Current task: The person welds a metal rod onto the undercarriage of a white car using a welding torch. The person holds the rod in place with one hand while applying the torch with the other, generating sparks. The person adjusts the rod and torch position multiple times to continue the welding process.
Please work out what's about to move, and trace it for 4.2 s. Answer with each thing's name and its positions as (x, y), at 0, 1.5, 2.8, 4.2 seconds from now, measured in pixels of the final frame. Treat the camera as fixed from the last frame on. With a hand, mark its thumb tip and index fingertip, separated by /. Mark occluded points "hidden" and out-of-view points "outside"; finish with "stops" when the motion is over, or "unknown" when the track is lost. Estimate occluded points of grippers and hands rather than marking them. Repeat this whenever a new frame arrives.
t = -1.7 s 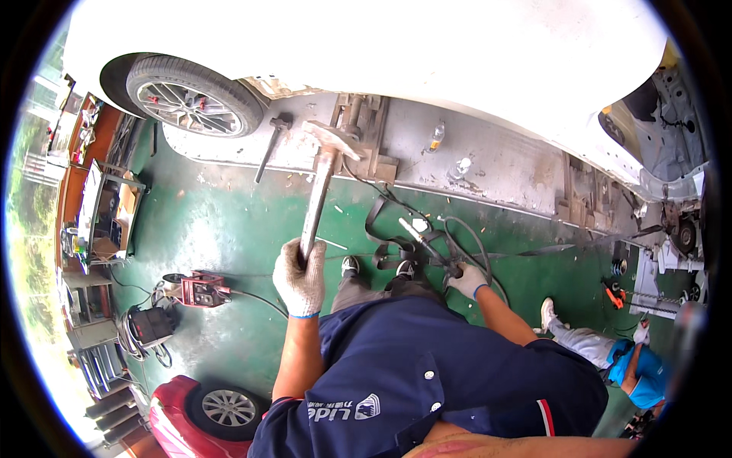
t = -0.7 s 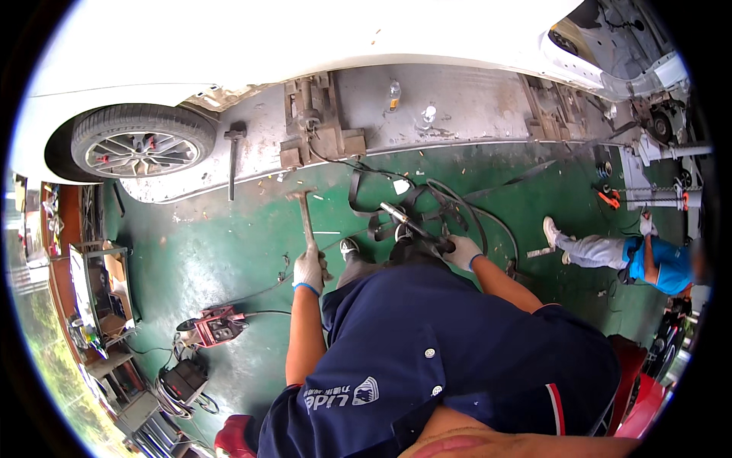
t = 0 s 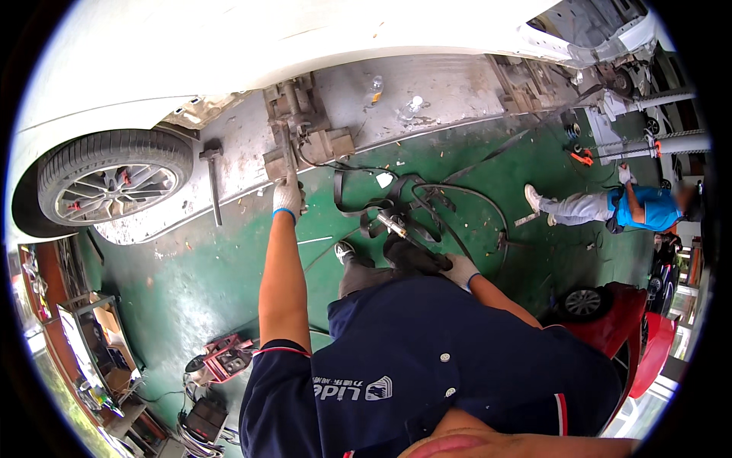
rusty hammer with metal pipe handle: (289, 160) (284, 172) (286, 173) (282, 178)
black welding torch: (419, 244) (344, 135) (329, 133) (331, 137)
left hand: (291, 167)/(299, 185) (284, 198)/(289, 213) (285, 202)/(286, 195) (272, 224)/(269, 220)
right hand: (439, 271)/(444, 259) (378, 159)/(384, 150) (360, 152)/(377, 151) (364, 160)/(376, 152)

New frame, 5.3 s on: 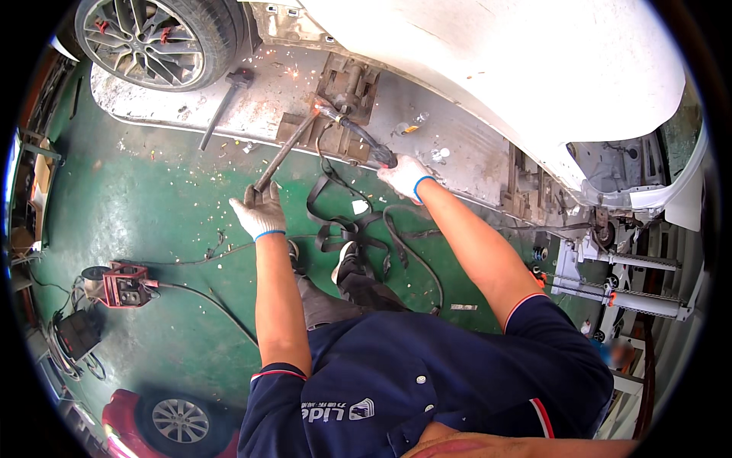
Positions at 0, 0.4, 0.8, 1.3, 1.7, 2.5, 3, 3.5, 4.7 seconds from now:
left hand: (229, 202)/(252, 185) (229, 202)/(251, 185) (229, 199)/(250, 183) (229, 203)/(251, 186) (228, 204)/(250, 186) (239, 213)/(254, 184) stops

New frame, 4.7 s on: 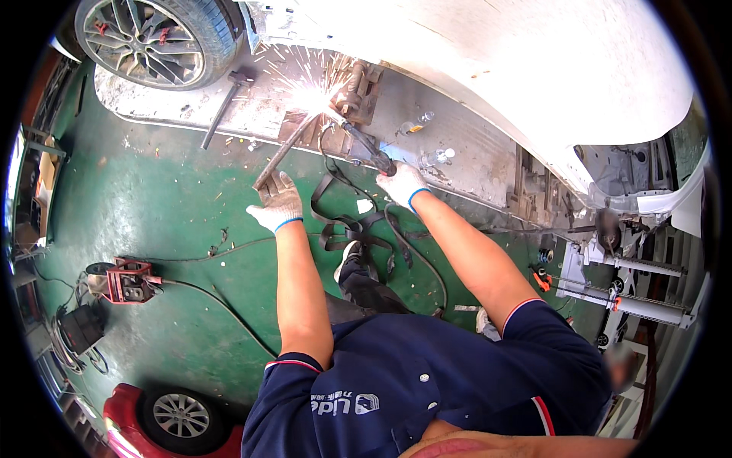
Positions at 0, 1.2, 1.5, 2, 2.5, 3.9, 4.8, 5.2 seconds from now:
rusty hammer with metal pipe handle: (289, 144) (289, 144) (290, 144) (288, 145) (289, 144) (265, 132) (299, 133) (302, 142)
black welding torch: (365, 142) (367, 147) (371, 145) (364, 146) (359, 149) (407, 240) (364, 264) (366, 263)
left hand: (245, 211)/(257, 179) (262, 192)/(259, 178) (274, 192)/(260, 177) (273, 192)/(259, 178) (272, 190)/(260, 177) (232, 157)/(242, 165) (290, 159)/(285, 168) (301, 160)/(296, 168)
right hand: (380, 177)/(388, 175) (379, 184)/(388, 182) (383, 187)/(390, 183) (376, 185)/(385, 181) (371, 185)/(382, 179) (407, 272)/(410, 267) (367, 300)/(375, 290) (376, 301)/(386, 291)

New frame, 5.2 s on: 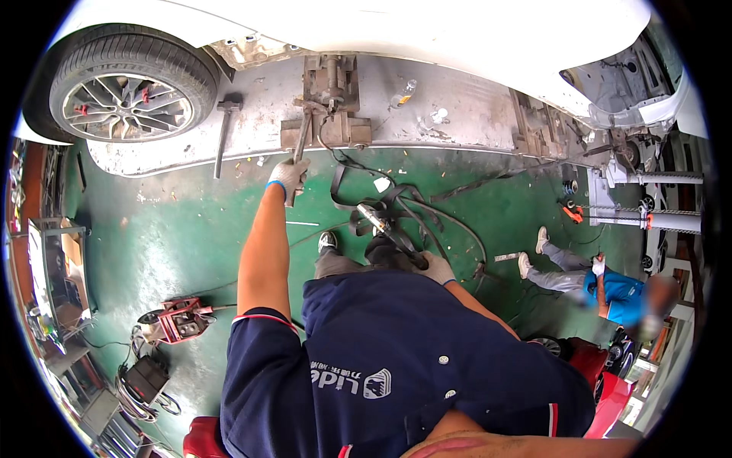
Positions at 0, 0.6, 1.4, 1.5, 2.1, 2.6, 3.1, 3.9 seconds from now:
rusty hammer with metal pipe handle: (301, 144) (300, 129) (297, 128) (297, 130) (302, 123) (302, 122) (302, 119) (300, 127)
black welding torch: (393, 236) (393, 237) (371, 142) (361, 127) (370, 108) (362, 106) stops
left hand: (306, 160)/(303, 169) (299, 152)/(289, 155) (299, 153)/(291, 153) (298, 149)/(293, 154) (305, 150)/(297, 151) (302, 148)/(294, 149) stops
right hand: (412, 269)/(419, 257) (416, 263)/(423, 250) (393, 176)/(401, 169) (384, 159)/(393, 154) (392, 143)/(401, 140) (387, 136)/(396, 134) (388, 132)/(398, 126) (386, 126)/(394, 118)

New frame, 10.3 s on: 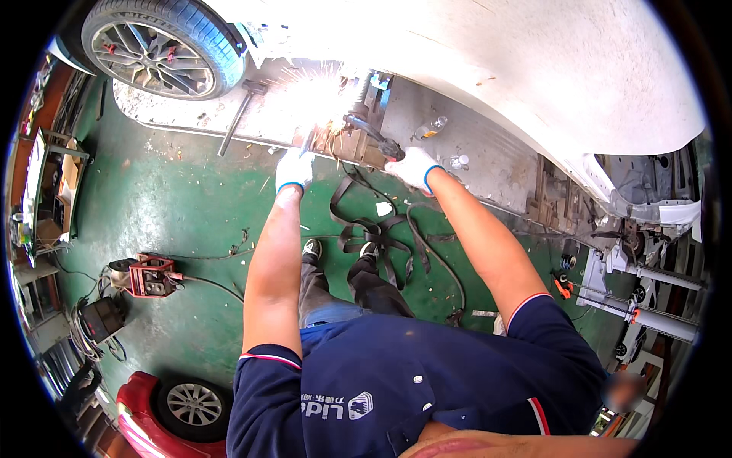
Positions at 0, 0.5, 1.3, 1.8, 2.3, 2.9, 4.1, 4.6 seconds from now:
right hand: (388, 168)/(394, 166) (392, 170)/(396, 167) (387, 171)/(394, 167) (388, 172)/(394, 170) (389, 173)/(397, 171) (385, 172)/(392, 168) (384, 176)/(393, 178) (383, 176)/(391, 182)

